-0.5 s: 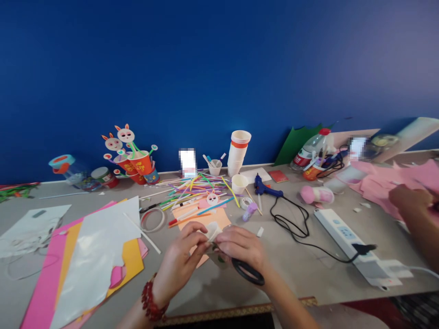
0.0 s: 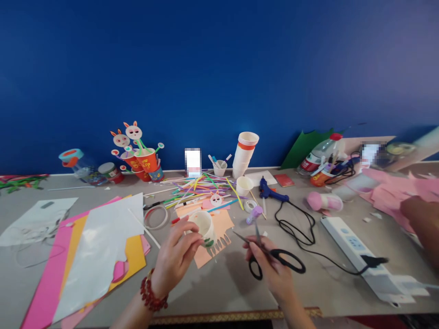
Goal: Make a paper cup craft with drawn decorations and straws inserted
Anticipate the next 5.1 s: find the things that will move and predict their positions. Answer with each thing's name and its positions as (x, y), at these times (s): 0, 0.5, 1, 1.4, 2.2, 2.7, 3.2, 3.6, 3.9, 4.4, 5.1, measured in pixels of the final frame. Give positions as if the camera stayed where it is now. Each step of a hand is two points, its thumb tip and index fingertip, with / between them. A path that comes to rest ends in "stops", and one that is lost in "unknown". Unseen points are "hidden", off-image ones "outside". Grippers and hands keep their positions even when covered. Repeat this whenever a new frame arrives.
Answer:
white paper cup with green print: (202, 228) (210, 251) (219, 260) (212, 247) (146, 209) (151, 214) stops
black-handled scissors: (264, 251) (261, 257) (255, 251) stops
pale pink straw: hidden hidden hidden hidden hidden hidden hidden hidden hidden (230, 220) (216, 228)
left hand: (197, 242)/(203, 239) (201, 261)/(205, 258) (200, 267)/(208, 263) (210, 256)/(206, 224) (154, 217)/(141, 198) (157, 219)/(141, 200) (192, 215)/(196, 215) (207, 194)/(209, 195) (206, 191)/(207, 192) (225, 214)/(230, 214) (200, 225)/(202, 224)
right hand: (252, 246)/(247, 242) (263, 251)/(247, 241) (221, 290)/(222, 239) (206, 265)/(212, 237) (219, 254)/(215, 247) (216, 255)/(213, 249) (212, 240)/(210, 243) (213, 241)/(211, 242) (214, 239)/(211, 241) (235, 223)/(234, 214) (233, 240)/(230, 237)

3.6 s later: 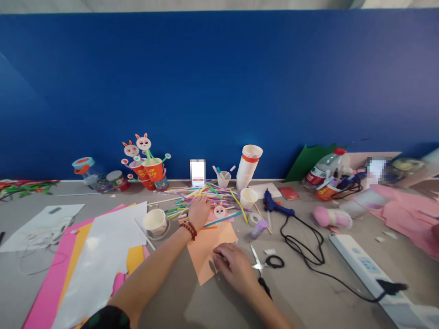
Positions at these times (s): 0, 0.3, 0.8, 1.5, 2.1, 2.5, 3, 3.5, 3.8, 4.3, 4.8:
pale pink straw: hidden hidden (234, 233) (220, 241) (222, 281) (217, 280) (214, 289) (211, 280) (209, 282) (190, 251) (164, 265)
left hand: (211, 206)/(213, 207) (210, 202)/(211, 203) (229, 228)/(235, 227) (204, 238)/(206, 237) (195, 274)/(193, 279) (187, 273)/(184, 282) (191, 288)/(188, 293) (182, 277)/(175, 282) (176, 277)/(171, 283) (187, 255)/(191, 257) (176, 240)/(169, 260)
right hand: (217, 255)/(214, 257) (218, 254)/(215, 255) (240, 237)/(238, 227) (238, 255)/(234, 252) (247, 285)/(256, 293) (241, 282)/(252, 289) (231, 290)/(243, 290) (237, 280)/(251, 288) (234, 282)/(248, 287) (222, 236)/(227, 248) (217, 227)/(214, 229)

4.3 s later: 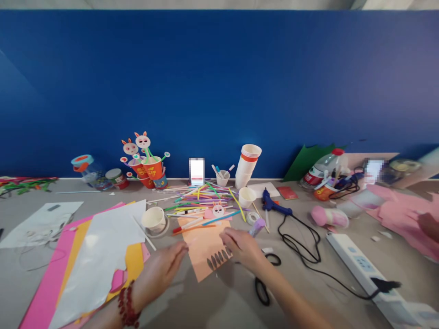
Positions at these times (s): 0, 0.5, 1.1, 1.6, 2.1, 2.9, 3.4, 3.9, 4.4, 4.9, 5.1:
pale pink straw: (189, 249) (163, 262) (179, 240) (179, 240) (175, 233) (199, 263) (193, 244) (193, 243) (196, 250) (200, 251) (206, 258)
orange straw: (202, 227) (198, 228) (190, 232) (179, 226) (171, 217) (197, 239) (201, 242) (201, 241) (199, 238) (202, 238) (203, 241)
orange straw: hidden hidden hidden (200, 191) (197, 224) (211, 246) (211, 264) (213, 259) (211, 251) (213, 253) (215, 248)
left hand: (186, 252)/(190, 254) (175, 237)/(167, 257) (189, 223)/(191, 232) (185, 222)/(187, 236) (185, 220)/(188, 215) (211, 252)/(213, 259) (213, 249)/(210, 263) (210, 243)/(209, 258) (208, 246)/(208, 257) (210, 250)/(209, 261) (208, 253)/(213, 251)
right hand: (220, 234)/(225, 245) (215, 225)/(213, 227) (211, 203)/(209, 205) (205, 196)/(207, 191) (205, 228)/(203, 232) (217, 248)/(215, 256) (219, 249)/(221, 258) (216, 247)/(213, 248) (217, 247)/(214, 254) (219, 250)/(218, 257) (220, 249)/(217, 254)

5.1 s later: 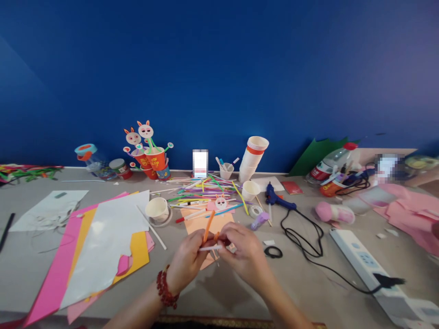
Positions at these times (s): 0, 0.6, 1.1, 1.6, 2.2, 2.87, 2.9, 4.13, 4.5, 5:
pale pink straw: (209, 249) (222, 262) (190, 241) (191, 235) (188, 235) (188, 241) (188, 241) (189, 237) (194, 243) (198, 248)
orange straw: (206, 232) (217, 244) (195, 228) (197, 224) (190, 220) (191, 224) (191, 224) (193, 226) (196, 228) (201, 231)
orange straw: (217, 239) (224, 247) (216, 248) (219, 243) (208, 240) (213, 248) (213, 248) (219, 244) (229, 237) (236, 234)
left hand: (211, 243)/(216, 242) (211, 246)/(214, 254) (211, 238)/(208, 242) (211, 232)/(207, 237) (198, 217)/(203, 228) (198, 220)/(204, 233) (198, 220)/(203, 233) (202, 227)/(208, 234) (208, 233)/(211, 236) (211, 238)/(217, 241)
right hand: (223, 241)/(220, 245) (222, 248)/(221, 252) (243, 240)/(249, 254) (252, 261)/(258, 275) (217, 256)/(229, 277) (229, 257)/(238, 283) (229, 258)/(238, 284) (231, 250)/(239, 271) (238, 239)/(240, 242) (250, 232)/(250, 232)

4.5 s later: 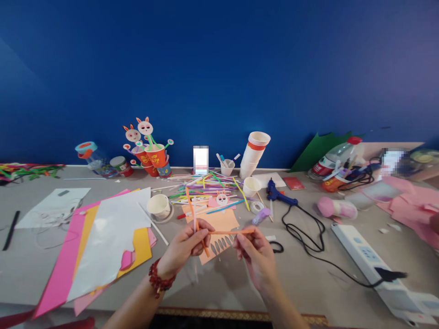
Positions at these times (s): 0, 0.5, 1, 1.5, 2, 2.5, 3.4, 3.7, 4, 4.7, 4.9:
pale pink straw: (195, 239) (199, 244) (205, 241) (206, 240) (193, 229) (192, 226) (207, 243) (211, 242) (211, 239) (213, 246) (213, 246)
orange straw: (197, 224) (202, 227) (207, 224) (206, 221) (205, 230) (202, 233) (208, 259) (209, 260) (210, 262) (209, 267) (210, 267)
orange straw: (230, 232) (237, 230) (222, 227) (214, 231) (212, 233) (217, 226) (214, 255) (216, 258) (215, 262) (212, 266) (213, 266)
left hand: (209, 229)/(212, 231) (212, 233)/(218, 237) (216, 230)/(222, 226) (214, 228)/(223, 226) (200, 214)/(208, 212) (202, 216)/(210, 216) (223, 241)/(224, 258) (224, 241)/(228, 260) (222, 240)/(230, 265) (223, 245)/(224, 274) (225, 243)/(225, 272)
right hand: (238, 235)/(241, 237) (251, 228)/(251, 228) (224, 237)/(224, 230) (217, 244)/(215, 239) (218, 249)/(219, 245) (229, 237)/(224, 235) (229, 237)/(231, 223) (227, 242)/(225, 226) (225, 240)/(225, 233) (223, 236)/(224, 236) (226, 231)/(225, 236)

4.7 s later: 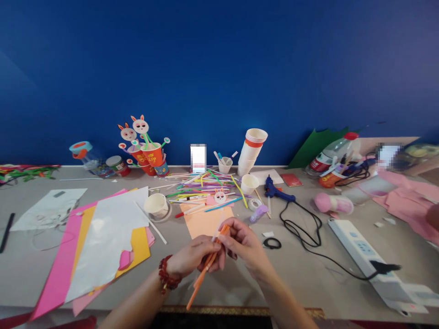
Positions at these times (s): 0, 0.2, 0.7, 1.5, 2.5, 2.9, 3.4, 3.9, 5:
black-handled scissors: (266, 245) (266, 245) (266, 245) (272, 255) (242, 251) (241, 251) (255, 249) (259, 250) (275, 256)
pale pink straw: (211, 244) (211, 244) (203, 242) (204, 231) (211, 236) (210, 234) (206, 232) (206, 233) (213, 238)
orange straw: (206, 265) (208, 265) (203, 252) (201, 247) (212, 243) (212, 243) (209, 239) (205, 251) (210, 258)
orange straw: (210, 264) (211, 264) (207, 251) (205, 248) (217, 244) (216, 244) (213, 240) (208, 251) (213, 259)
left hand: (221, 243)/(222, 271) (223, 240)/(223, 269) (217, 232)/(223, 235) (215, 226)/(222, 232) (223, 234)/(229, 241) (222, 233)/(229, 241) (218, 227)/(224, 235) (219, 229)/(221, 239) (227, 237)/(232, 243)
right hand: (220, 234)/(222, 233) (223, 229)/(223, 234) (243, 239)/(241, 232) (279, 266)/(281, 268) (239, 271)/(251, 268) (239, 269)/(252, 267) (259, 262)/(262, 261) (273, 262)/(272, 256) (226, 227)/(219, 229)

